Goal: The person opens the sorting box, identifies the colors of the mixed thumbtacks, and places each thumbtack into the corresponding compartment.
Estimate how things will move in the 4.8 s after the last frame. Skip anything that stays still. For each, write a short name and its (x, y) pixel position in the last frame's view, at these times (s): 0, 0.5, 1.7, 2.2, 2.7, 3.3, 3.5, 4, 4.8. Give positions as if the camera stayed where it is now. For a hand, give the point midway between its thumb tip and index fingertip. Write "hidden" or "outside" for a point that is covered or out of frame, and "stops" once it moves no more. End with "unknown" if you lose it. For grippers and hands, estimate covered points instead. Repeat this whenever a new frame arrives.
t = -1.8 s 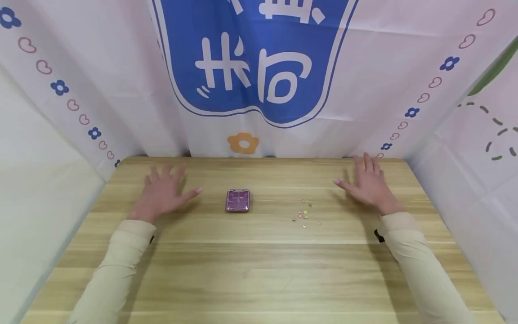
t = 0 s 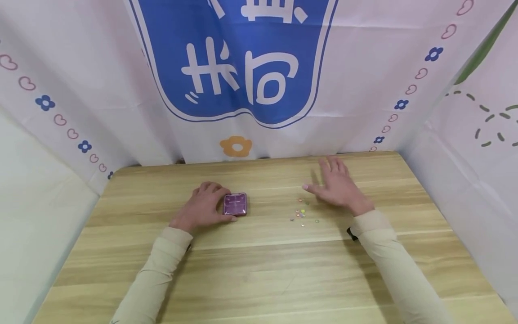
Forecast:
purple sorting box with clear lid: (235, 204) (242, 206) (256, 206) (256, 207) (255, 207) (255, 208) (255, 207) (264, 217) (258, 202)
left hand: (226, 205) (234, 207) (251, 208) (253, 209) (252, 209) (253, 209) (253, 209) (254, 214) (247, 203)
right hand: (305, 170) (291, 177) (250, 207) (252, 210) (252, 212) (253, 211) (256, 205) (262, 195) (260, 201)

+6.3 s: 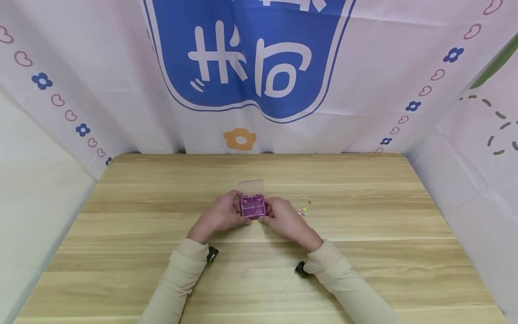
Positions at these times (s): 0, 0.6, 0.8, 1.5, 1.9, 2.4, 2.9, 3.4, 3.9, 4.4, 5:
green thumbtack: (309, 202) (309, 202) (310, 201) (311, 200) (312, 199) (308, 199) (307, 199) (306, 199) (304, 198) (276, 194) (248, 193)
right hand: (254, 214) (255, 215) (263, 204) (303, 197) (304, 198) (300, 200) (300, 200) (300, 200) (297, 197) (270, 193) (243, 196)

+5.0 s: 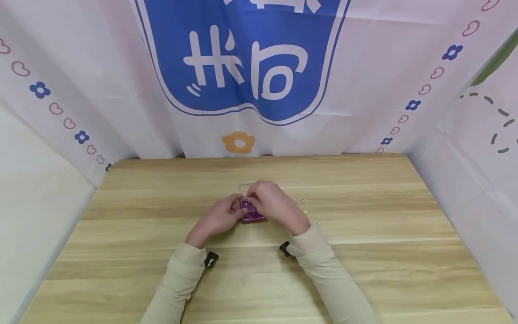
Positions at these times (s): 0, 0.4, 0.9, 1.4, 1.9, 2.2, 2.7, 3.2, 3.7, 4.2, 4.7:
pale green thumbtack: (319, 223) (319, 223) (319, 223) (319, 223) (319, 223) (319, 223) (319, 223) (319, 223) (318, 225) (316, 218) (300, 203)
right hand: (242, 199) (242, 203) (241, 205) (242, 205) (244, 204) (250, 202) (274, 194) (300, 208) (313, 225) (311, 219) (292, 204)

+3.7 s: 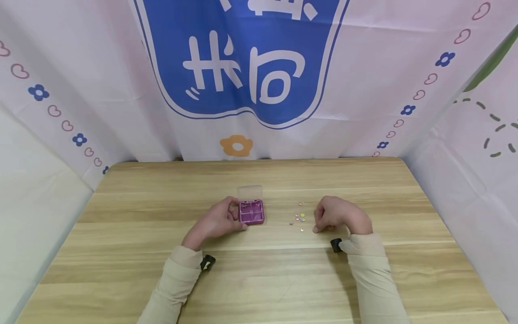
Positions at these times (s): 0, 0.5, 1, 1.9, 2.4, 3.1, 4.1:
pale green thumbtack: (316, 228) (314, 221) (297, 206) (252, 200) (245, 205) (246, 205) hidden
right hand: (310, 228) (309, 221) (290, 207) (247, 201) (240, 206) (241, 207) (253, 204)

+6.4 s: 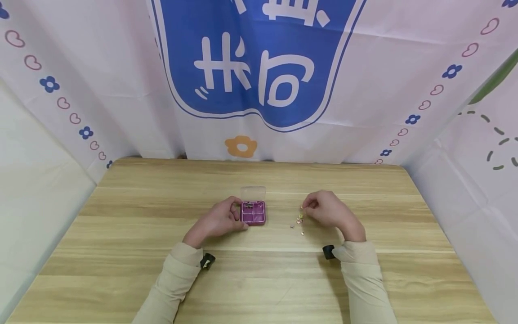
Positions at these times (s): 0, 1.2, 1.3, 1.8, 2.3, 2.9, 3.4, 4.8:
pale blue-green thumbtack: (302, 209) (292, 198) (290, 198) (272, 201) (249, 204) (248, 206) (250, 205) hidden
right hand: (297, 210) (285, 200) (283, 200) (264, 203) (242, 206) (241, 206) (243, 205) (295, 191)

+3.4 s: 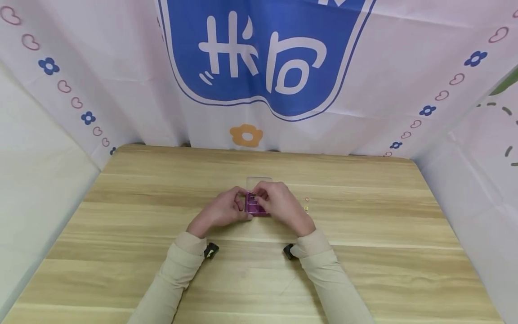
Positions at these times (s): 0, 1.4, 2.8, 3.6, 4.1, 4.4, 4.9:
pink thumbtack: (308, 199) (308, 199) (307, 196) (307, 184) (301, 184) (296, 184) (281, 188)
right hand: (248, 197) (301, 184) (301, 194) (299, 184) (294, 185) (289, 186) (274, 189)

